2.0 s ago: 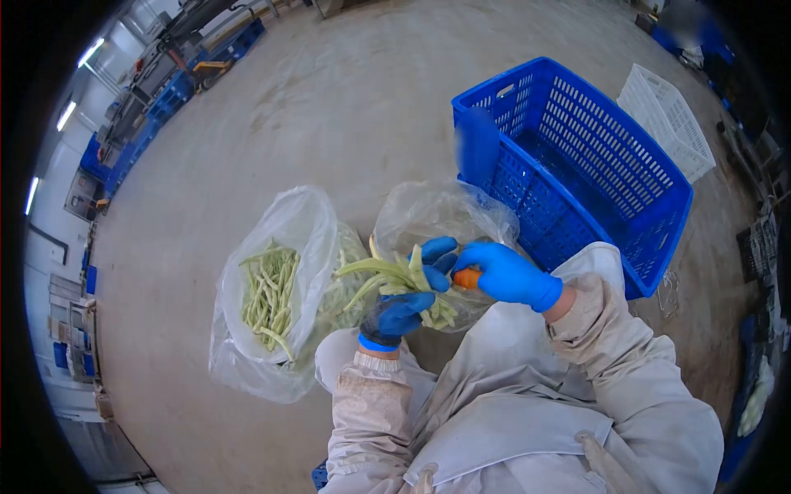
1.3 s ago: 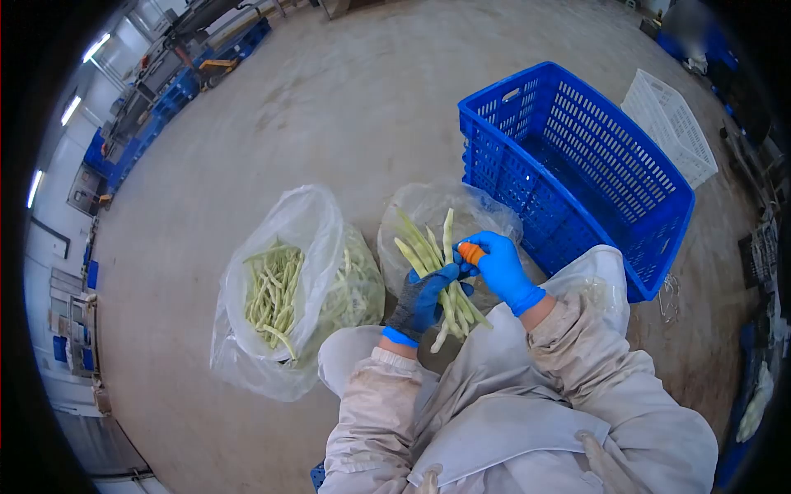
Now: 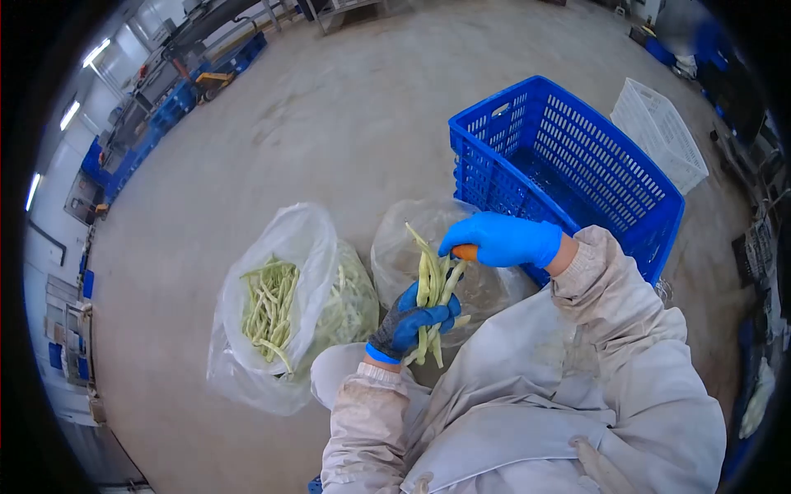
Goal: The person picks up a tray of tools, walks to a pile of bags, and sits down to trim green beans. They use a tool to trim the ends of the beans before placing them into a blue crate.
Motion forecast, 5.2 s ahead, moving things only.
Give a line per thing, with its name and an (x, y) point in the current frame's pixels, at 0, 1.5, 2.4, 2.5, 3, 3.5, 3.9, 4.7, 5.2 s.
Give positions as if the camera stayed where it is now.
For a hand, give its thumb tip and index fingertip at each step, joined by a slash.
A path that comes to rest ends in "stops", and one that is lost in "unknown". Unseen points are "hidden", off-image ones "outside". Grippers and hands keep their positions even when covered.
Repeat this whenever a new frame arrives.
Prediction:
orange trimming tool: (465, 252) (472, 227) (458, 300) (464, 301) (506, 281) (455, 249) (457, 258) (462, 278) (481, 308)
small bunch of green beans: (431, 294) (438, 290) (401, 285) (403, 284) (384, 283) (421, 273) (429, 273) (434, 287) (418, 286)
left hand: (444, 312)/(451, 281) (446, 300)/(447, 280) (406, 275)/(409, 260) (396, 274)/(400, 258) (356, 267)/(360, 249) (430, 280)/(427, 270) (429, 291)/(417, 278) (444, 284)/(441, 273) (402, 267)/(408, 258)
right hand: (459, 256)/(443, 253) (463, 220)/(456, 214) (445, 299)/(441, 303) (451, 303)/(447, 309) (499, 272)/(489, 255) (445, 246)/(435, 218) (460, 253)/(457, 251) (453, 277)/(449, 281) (468, 304)/(467, 310)

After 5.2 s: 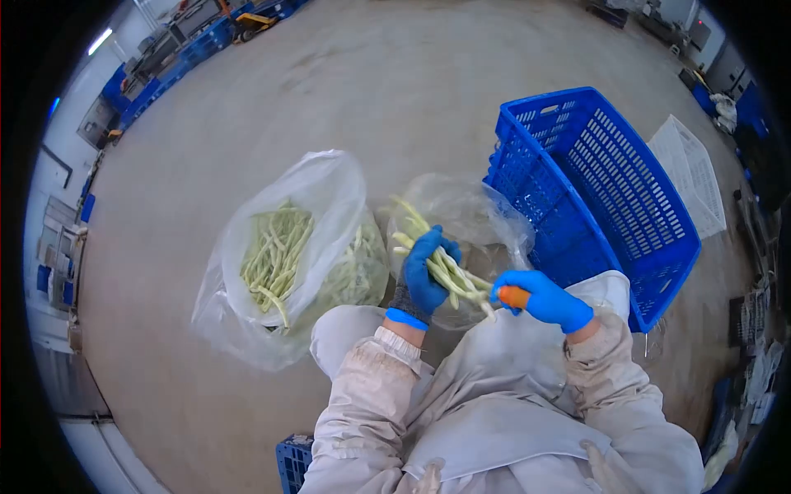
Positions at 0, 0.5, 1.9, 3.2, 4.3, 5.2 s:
orange trimming tool: (513, 296) (536, 234) (522, 272) (514, 288) (507, 283) (502, 283)
small bunch of green beans: (439, 262) (458, 248) (441, 268) (596, 210) stops
left hand: (438, 237)/(443, 229) (467, 263)/(459, 252) (467, 266)/(466, 247) (262, 301)/(268, 282) (299, 299)/(277, 259) (295, 295)/(271, 268)
right hand: (502, 289)/(497, 295) (531, 230)/(526, 196) (521, 262)/(512, 238) (512, 287)/(506, 276) (505, 283)/(498, 273) (498, 284)/(494, 274)

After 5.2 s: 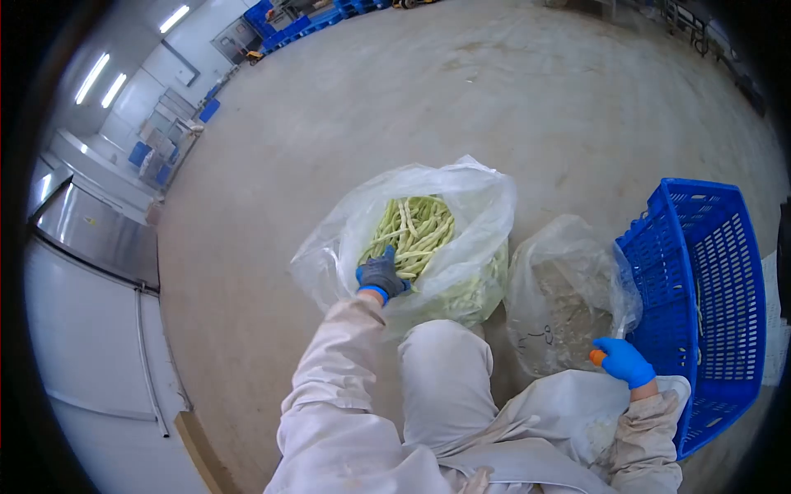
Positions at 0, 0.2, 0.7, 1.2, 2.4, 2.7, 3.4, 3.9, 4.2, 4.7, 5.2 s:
orange trimming tool: (597, 357) (595, 356) (596, 354) (597, 354) (599, 345) (648, 332) (655, 344) (666, 328) (653, 347) (636, 330) (641, 343)
large bunch of green beans: hidden hidden (391, 228) (426, 238) (375, 190) (554, 314) (563, 368) (562, 381) (563, 382) (569, 381) (567, 369)
left hand: (406, 283)/(393, 247) (401, 282)/(394, 250) (393, 251)/(388, 227) (439, 262)/(429, 229) (393, 199)/(392, 171) (560, 333)/(574, 283) (562, 391)/(580, 352) (563, 406)/(583, 364) (564, 408)/(584, 372) (576, 405)/(590, 377) (568, 394)/(574, 368)
right hand: (594, 357)/(595, 345) (594, 355)/(594, 344) (593, 353)/(594, 341) (594, 353)/(596, 342) (597, 345)/(597, 331) (645, 323)/(651, 297) (653, 341)/(647, 321) (665, 314)/(670, 294) (655, 346)/(643, 332) (638, 330)/(632, 321) (638, 338)/(639, 305)

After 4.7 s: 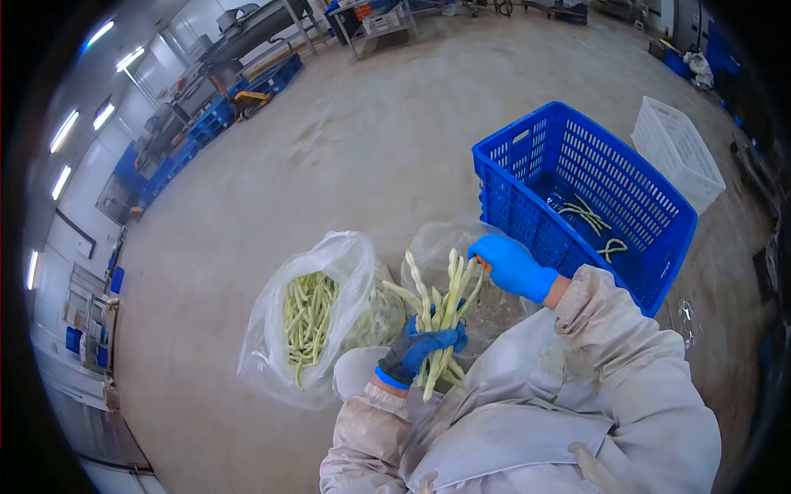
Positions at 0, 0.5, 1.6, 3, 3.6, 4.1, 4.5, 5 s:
orange trimming tool: (481, 261) (486, 265) (498, 257) (473, 301) (474, 274) (486, 264) (494, 256) (461, 320)
left hand: (453, 335)/(459, 313) (457, 336)/(452, 318) (461, 336)/(449, 306) (466, 344)/(463, 327) (464, 341)/(462, 323) (465, 344)/(463, 324) (461, 339)/(460, 324) (458, 326)/(458, 316)
right hand: (483, 260)/(472, 257) (480, 263)/(461, 243) (496, 251)/(481, 235) (470, 302)/(460, 300) (475, 272)/(460, 260) (471, 304)/(468, 300) (502, 254)/(489, 240) (459, 318)/(442, 310)

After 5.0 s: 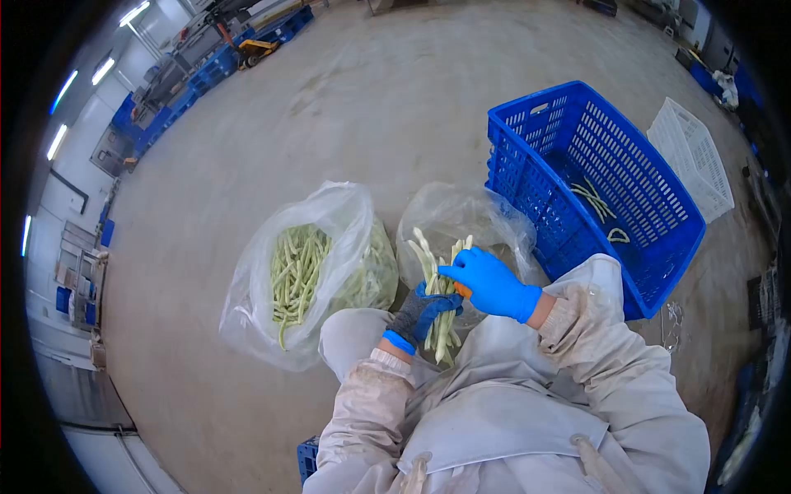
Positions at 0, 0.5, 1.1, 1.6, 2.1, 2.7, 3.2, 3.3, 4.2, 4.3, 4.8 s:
orange trimming tool: (462, 290) (456, 288) (458, 284) (508, 226) (498, 233) (484, 242) (473, 291) (482, 287) (477, 276) (473, 278) (518, 263)
large bunch of green beans: (441, 296) (441, 295) (444, 296) (452, 297) (452, 283) (459, 283) (455, 286) (451, 284) (454, 286) (459, 291) (436, 278)
left hand: (459, 296)/(459, 285) (459, 299)/(457, 291) (459, 298)/(456, 290) (464, 304)/(461, 300) (458, 299)/(446, 285) (470, 293)/(458, 275) (467, 290)/(466, 280) (463, 291)/(460, 281) (459, 284)/(466, 279) (463, 289)/(471, 285) (446, 278)/(449, 267)
right hand: (460, 288)/(444, 276) (461, 286)/(455, 283) (459, 278)/(438, 263) (502, 235)/(495, 222) (482, 264)/(469, 258) (475, 241)/(470, 239) (474, 286)/(468, 282) (477, 284)/(471, 284) (464, 274)/(453, 273) (462, 275)/(452, 276) (503, 262)/(494, 267)

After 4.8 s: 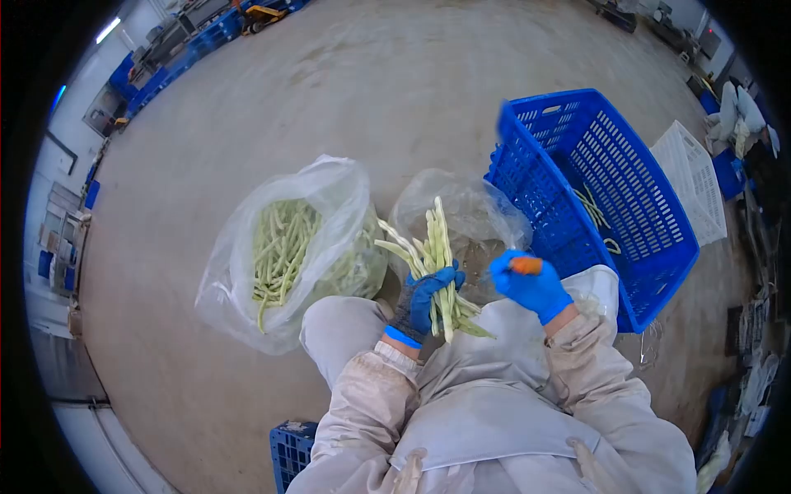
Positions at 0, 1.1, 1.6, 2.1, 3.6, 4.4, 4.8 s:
orange trimming tool: (525, 266) (515, 224) (513, 244) (460, 296) (476, 284) (505, 275) (527, 267)
large bunch of green beans: (436, 272) (466, 287) (413, 259) (394, 250) (412, 254) (429, 265) (448, 270)
single bent green bean: hidden hidden hidden hidden hidden (462, 268) (482, 270)
left hand: (448, 273)/(451, 261) (470, 312)/(470, 280) (415, 250)/(420, 227) (405, 246)/(399, 232) (433, 258)/(419, 245) (433, 256)/(433, 237) (458, 268)/(459, 247)
right hand: (510, 263)/(501, 267) (504, 222)/(496, 217) (507, 240)/(502, 218) (448, 299)/(434, 286) (474, 282)/(471, 270) (494, 269)/(486, 267) (513, 261)/(500, 251)

